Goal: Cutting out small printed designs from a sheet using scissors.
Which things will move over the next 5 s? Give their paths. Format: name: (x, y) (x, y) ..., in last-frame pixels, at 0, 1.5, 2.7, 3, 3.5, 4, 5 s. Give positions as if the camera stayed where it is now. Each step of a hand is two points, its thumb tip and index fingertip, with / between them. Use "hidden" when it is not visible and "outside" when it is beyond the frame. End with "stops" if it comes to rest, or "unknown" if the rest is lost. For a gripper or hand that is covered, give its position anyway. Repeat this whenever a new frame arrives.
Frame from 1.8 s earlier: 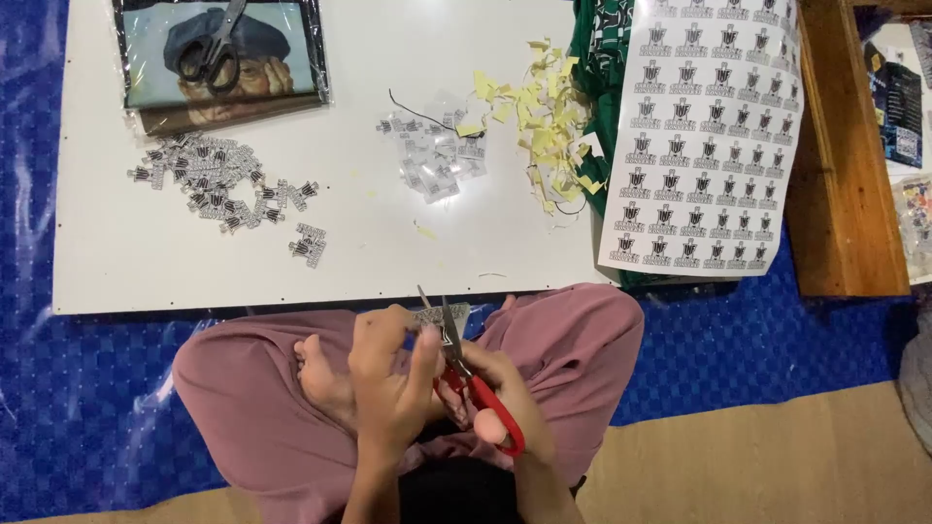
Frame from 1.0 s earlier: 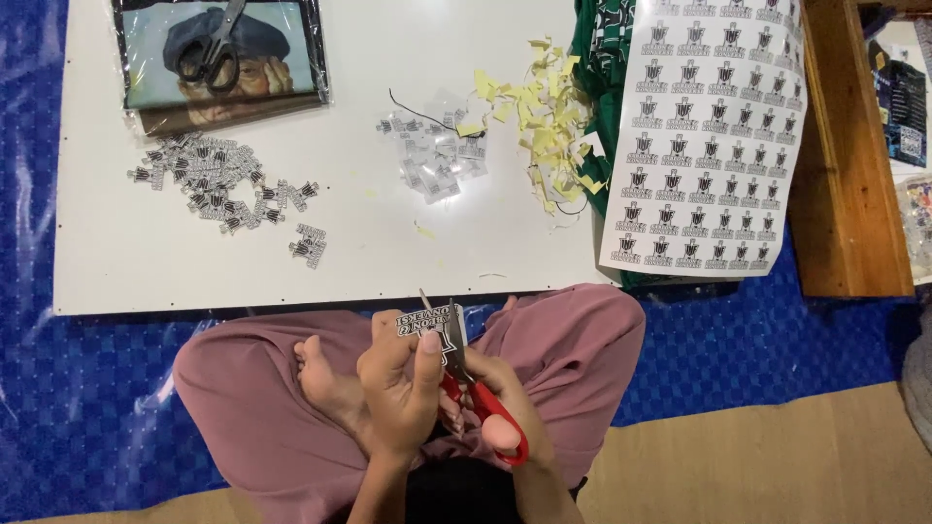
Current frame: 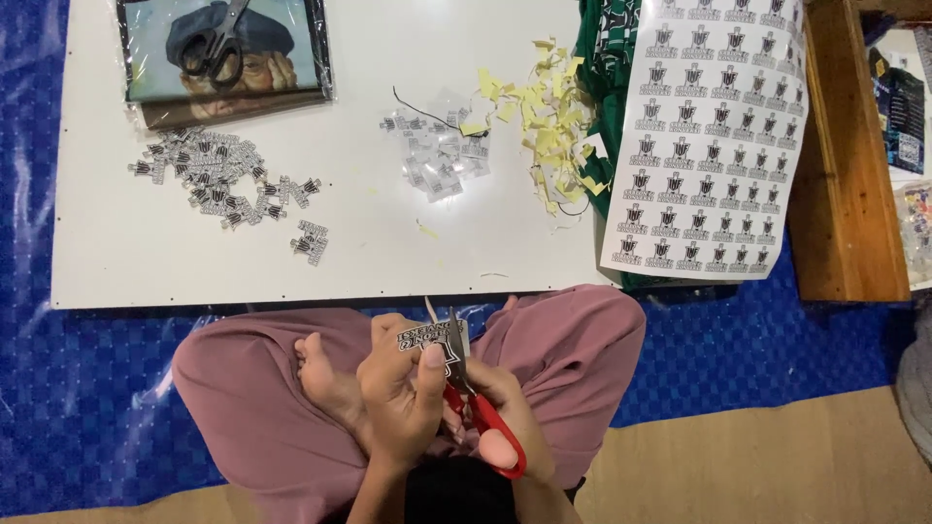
red-handled scissors: (466, 390) (466, 396) (471, 399) (470, 399) (472, 400) (472, 398) (476, 409)
small printed logo cutout: (435, 342) (438, 349) (442, 355) (442, 355) (444, 359) (441, 359) (447, 380)
left hand: (440, 354)/(444, 369) (441, 356)/(441, 385) (448, 366)/(452, 385) (447, 366)/(454, 383) (450, 368)/(455, 389) (445, 371)/(457, 368) (447, 369)/(449, 376)
right hand: (447, 399)/(428, 382) (465, 435)/(436, 400) (455, 409)/(437, 391) (477, 444)/(441, 397) (456, 398)/(444, 396) (494, 457)/(436, 393) (521, 469)/(447, 417)

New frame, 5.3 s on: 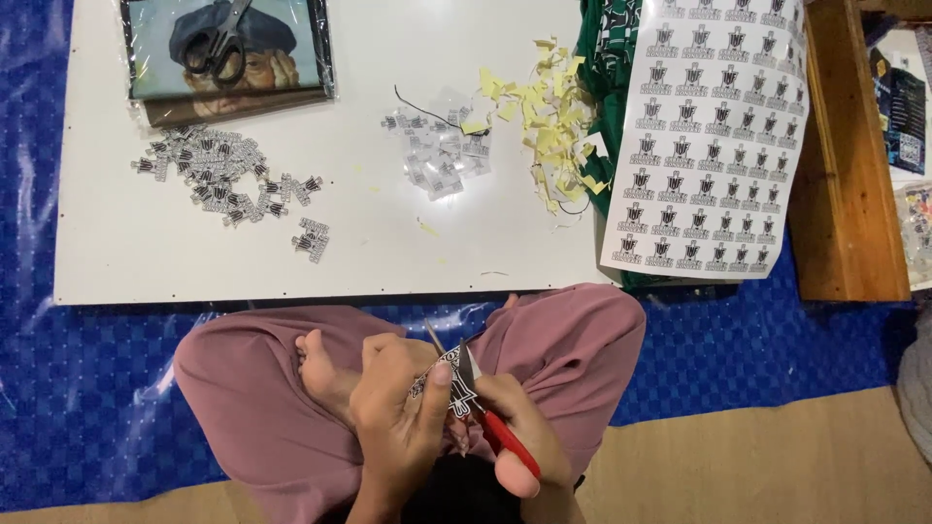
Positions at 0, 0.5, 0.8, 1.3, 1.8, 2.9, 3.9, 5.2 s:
small printed logo cutout: (450, 380) (452, 380) (452, 380) (461, 388) (460, 392) (468, 393) stops
left hand: (448, 370)/(450, 374) (452, 369)/(454, 371) (453, 368)/(453, 375) (461, 394)/(449, 401) (454, 385)/(452, 400) (463, 397)/(451, 419) (459, 397)/(443, 431) (464, 398)/(462, 421)
right hand: (531, 487)/(444, 415) (528, 476)/(446, 417) (532, 476)/(436, 406) (537, 482)/(466, 430) (545, 488)/(457, 428) (519, 488)/(453, 421) (535, 492)/(457, 440) (477, 454)/(455, 429)

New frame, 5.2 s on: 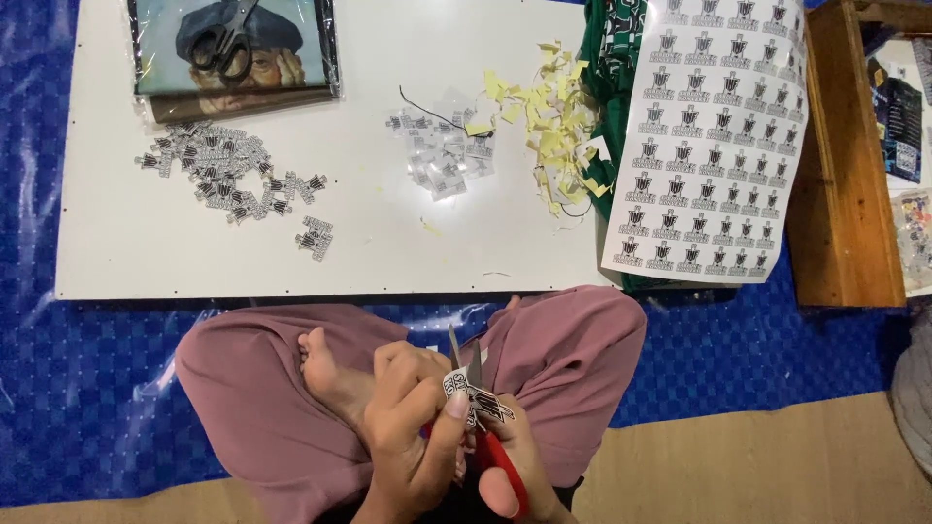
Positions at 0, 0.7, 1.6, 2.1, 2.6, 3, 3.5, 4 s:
red-handled scissors: (478, 426) (538, 352) (470, 406) (471, 412) (472, 414) (472, 416) (474, 418) (479, 427)
small printed logo cutout: (470, 396) (465, 354) (431, 372) (436, 381) (436, 382) (436, 384) (437, 386) (454, 401)
left hand: (465, 400)/(463, 422) (452, 356)/(451, 350) (434, 361)/(430, 371) (442, 366)/(437, 373) (442, 369)/(438, 379) (441, 371)/(436, 377) (445, 374)/(437, 380) (454, 393)/(447, 402)
right hand: (477, 456)/(455, 431) (488, 371)/(504, 329) (492, 488)/(433, 397) (502, 493)/(432, 399) (504, 492)/(434, 407) (499, 483)/(429, 397) (508, 497)/(430, 409) (517, 504)/(442, 433)

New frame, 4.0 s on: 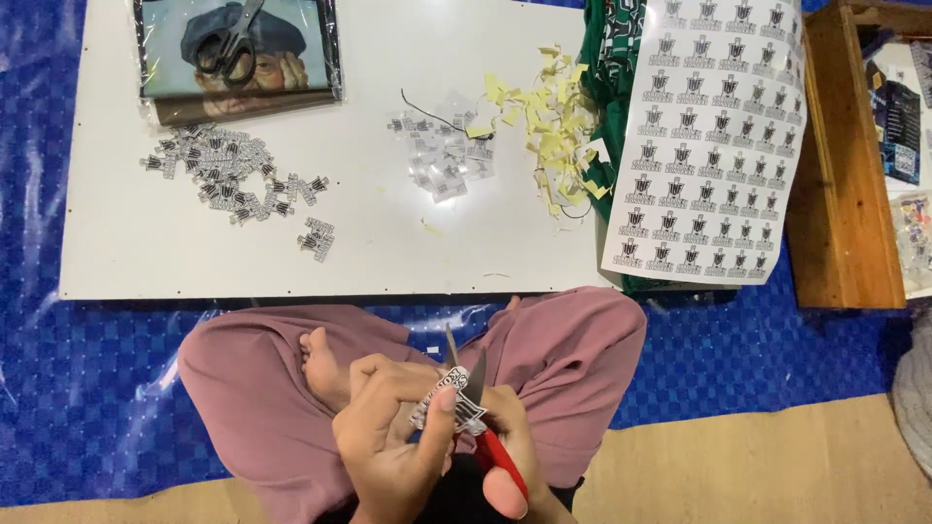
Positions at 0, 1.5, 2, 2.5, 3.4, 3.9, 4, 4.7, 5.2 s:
small printed logo cutout: (453, 402) (462, 412) (469, 413) (471, 413) (445, 420) (442, 382) (439, 384) (439, 391) (433, 397)
left hand: (453, 394)/(446, 402) (458, 412)/(450, 415) (458, 415)/(458, 426) (458, 413)/(459, 425) (438, 414)/(433, 418) (453, 381)/(459, 374) (449, 383)/(457, 373) (453, 393)/(455, 387) (446, 399)/(447, 398)
right hand: (515, 504)/(442, 434) (509, 496)/(462, 434) (475, 454)/(462, 435) (511, 497)/(457, 439) (510, 503)/(440, 440) (500, 479)/(439, 408) (491, 476)/(439, 417) (496, 480)/(431, 414) (495, 480)/(435, 424)

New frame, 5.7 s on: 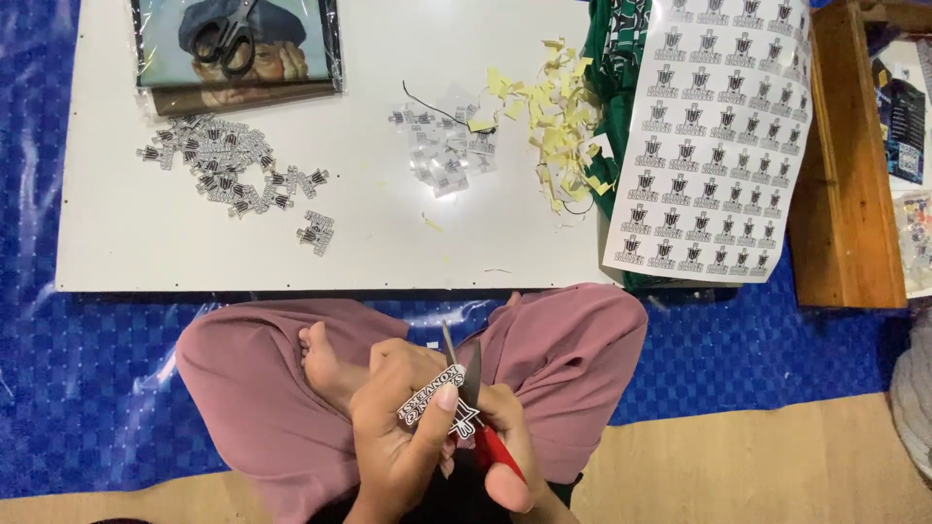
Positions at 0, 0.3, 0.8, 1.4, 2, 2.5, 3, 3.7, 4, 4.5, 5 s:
red-handled scissors: (476, 425) (474, 425) (470, 428) (476, 433) (480, 432) (480, 429) (480, 413) (470, 364) (474, 369) (476, 374) (475, 377)
small printed logo cutout: (440, 399) (438, 402) (433, 405) (438, 411) (441, 412) (444, 412) (439, 390) (435, 317) (441, 322) (438, 329) (433, 329)
left hand: (453, 399)/(455, 400) (452, 403)/(453, 407) (447, 408)/(447, 411) (452, 408)/(451, 418) (453, 410)/(452, 419) (458, 408)/(456, 417) (453, 389)/(450, 398) (449, 323)/(439, 323) (453, 328)/(435, 335) (453, 337)/(444, 343) (446, 338)/(435, 346)
right hand: (497, 483)/(436, 425) (513, 500)/(438, 435) (507, 498)/(439, 437) (502, 495)/(447, 444) (511, 492)/(445, 435) (523, 503)/(447, 440) (495, 461)/(443, 419) (452, 365)/(435, 339) (454, 361)/(444, 365) (457, 366)/(441, 362) (454, 378)/(447, 377)

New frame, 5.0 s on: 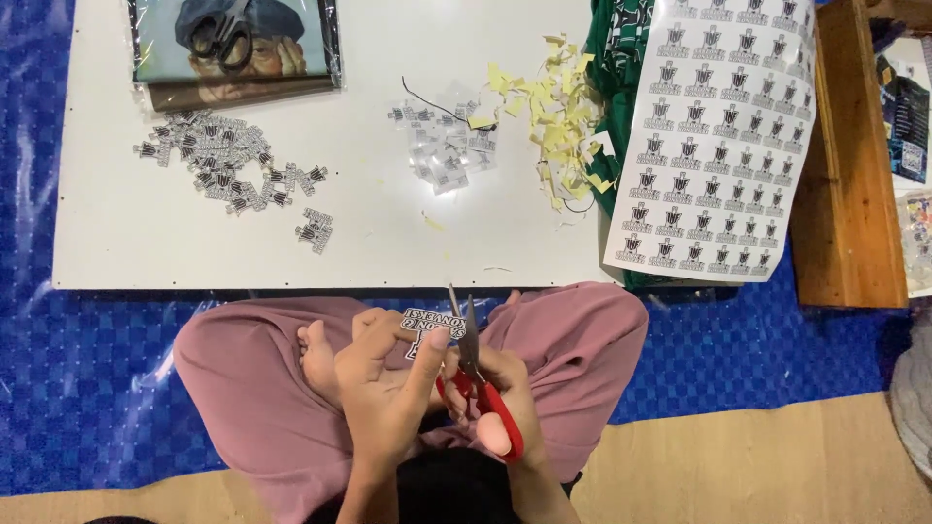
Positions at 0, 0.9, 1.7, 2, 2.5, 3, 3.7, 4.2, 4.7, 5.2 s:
red-handled scissors: (473, 377) (468, 383) (469, 389) (474, 392) (475, 396) (477, 400) stops
small printed logo cutout: (431, 329) (419, 341) (421, 350) (444, 366) (455, 372) (467, 378) (455, 382) (450, 389) (449, 392) (433, 385)
left hand: (444, 338)/(434, 346) (444, 347)/(434, 362) (443, 358)/(440, 359) (456, 364)/(456, 359) (458, 370)/(456, 374) (462, 375)/(461, 380) (458, 379)/(459, 381) (462, 383)/(459, 390) (460, 384)/(459, 388) (445, 379)/(446, 378)
right hand: (453, 378)/(446, 376) (493, 454)/(437, 388) (492, 447)/(431, 384) (450, 379)/(441, 389) (455, 378)/(451, 397) (503, 468)/(452, 403) (504, 472)/(459, 412) (508, 479)/(446, 410) (505, 475)/(448, 413) (504, 477)/(432, 394)

